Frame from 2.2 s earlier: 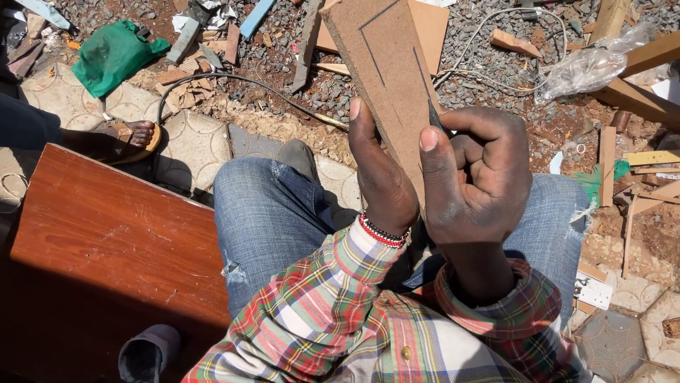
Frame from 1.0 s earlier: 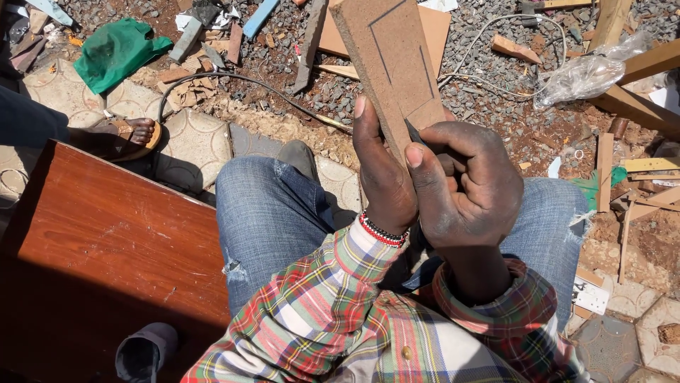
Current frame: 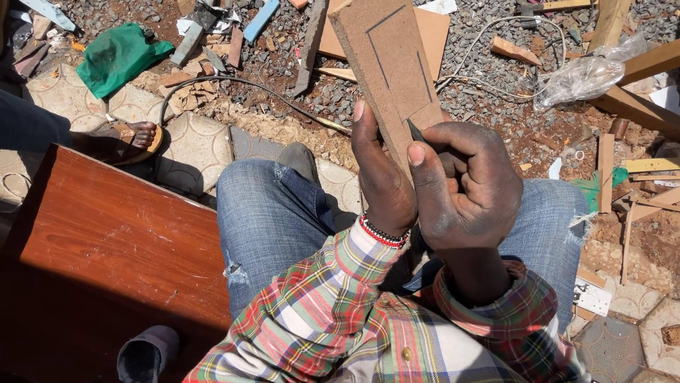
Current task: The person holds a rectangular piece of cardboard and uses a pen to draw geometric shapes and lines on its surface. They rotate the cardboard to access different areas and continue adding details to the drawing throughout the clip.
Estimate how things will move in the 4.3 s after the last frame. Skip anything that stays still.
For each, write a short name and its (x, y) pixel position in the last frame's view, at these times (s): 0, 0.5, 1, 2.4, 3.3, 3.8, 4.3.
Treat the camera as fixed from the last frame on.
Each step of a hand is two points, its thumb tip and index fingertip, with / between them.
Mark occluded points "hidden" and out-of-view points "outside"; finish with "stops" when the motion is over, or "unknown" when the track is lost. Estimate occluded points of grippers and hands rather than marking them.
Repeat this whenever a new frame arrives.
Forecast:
long brown cardboard strip with drawn lines: (406, 107) (407, 109) (403, 110) (405, 111) (407, 111) (409, 110) (393, 113)
blue pen with dark tip: (420, 137) (437, 126) (433, 126) (441, 125) (416, 140) (433, 138) (463, 111)
left hand: (359, 108)/(425, 104) (371, 121)/(395, 101) (372, 131)/(375, 103) (367, 123)/(389, 95) (363, 111)/(412, 100) (356, 97)/(443, 116) (340, 97)/(412, 84)
right hand: (420, 149)/(434, 136) (437, 138)/(449, 123) (435, 140)/(448, 124) (440, 136)/(452, 124) (417, 151)/(428, 140) (434, 148)/(449, 135) (465, 120)/(472, 116)

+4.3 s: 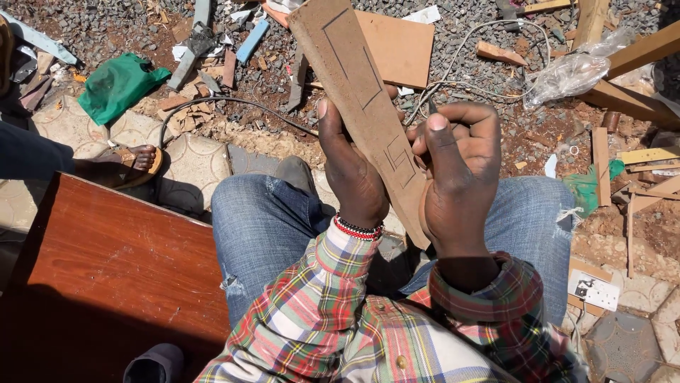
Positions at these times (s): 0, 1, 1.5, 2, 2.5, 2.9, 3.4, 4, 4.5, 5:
long brown cardboard strip with drawn lines: (371, 117) (381, 153) (396, 160) (399, 160) (397, 160) stops
blue pen with dark tip: (433, 111) (451, 117) (394, 149) (398, 149) (396, 150) (394, 153) (391, 157) (387, 164) (387, 163) (391, 158)
left hand: (319, 106)/(387, 89) (280, 116)/(323, 107) (297, 122)/(341, 118) (302, 122)/(346, 118) (302, 123)/(346, 119) (301, 124)/(347, 118) (300, 123)/(344, 119) (297, 121)/(341, 117) (300, 120)/(342, 116) (303, 121)/(346, 117)
right hand: (435, 119)/(444, 115) (433, 106)/(439, 107) (378, 141)/(384, 138) (380, 139)/(388, 137) (379, 141)/(385, 140) (378, 145)/(384, 143) (373, 151)/(379, 149) (367, 158)/(374, 158) (368, 158)/(374, 157) (376, 151)/(379, 152)

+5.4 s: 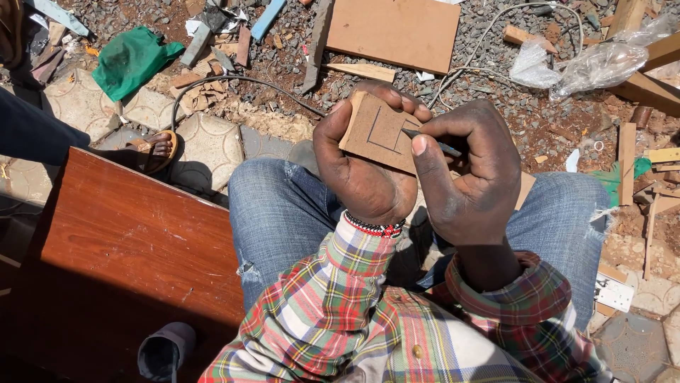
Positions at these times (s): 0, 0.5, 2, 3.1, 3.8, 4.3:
blue pen with dark tip: (440, 145) (444, 143) (441, 144) (432, 155) (431, 156) (441, 146)
right hand: (423, 136)/(426, 137) (427, 130)/(431, 135) (427, 132)/(429, 135) (414, 147)/(418, 153) (414, 147)/(419, 151) (423, 136)/(428, 140)

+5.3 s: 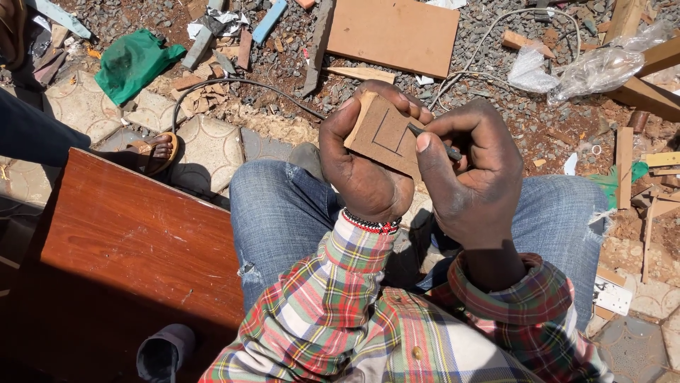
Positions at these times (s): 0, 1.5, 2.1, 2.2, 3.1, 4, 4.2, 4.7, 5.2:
long brown cardboard strip with drawn lines: (430, 160) (401, 191) (401, 192) (403, 194) (404, 194) (356, 176) (363, 178) (409, 156) (423, 152)
blue pen with dark tip: (444, 146) (452, 132) (451, 135) (455, 131) (452, 135) (409, 152) (421, 147) (470, 138) (453, 147)
left hand: (349, 107)/(398, 110) (347, 48)/(410, 105) (355, 58)/(412, 108) (358, 60)/(414, 109) (356, 59)/(415, 110) (239, 37)/(333, 75) (258, 39)/(345, 76) (363, 75)/(391, 83) (397, 117)/(345, 78)
right hand: (428, 133)/(433, 135) (429, 138)/(435, 124) (426, 140)/(433, 129) (428, 137)/(435, 124) (423, 139)/(435, 129) (395, 155)/(398, 148) (407, 150)/(409, 144) (439, 132)/(452, 124) (427, 138)/(434, 134)

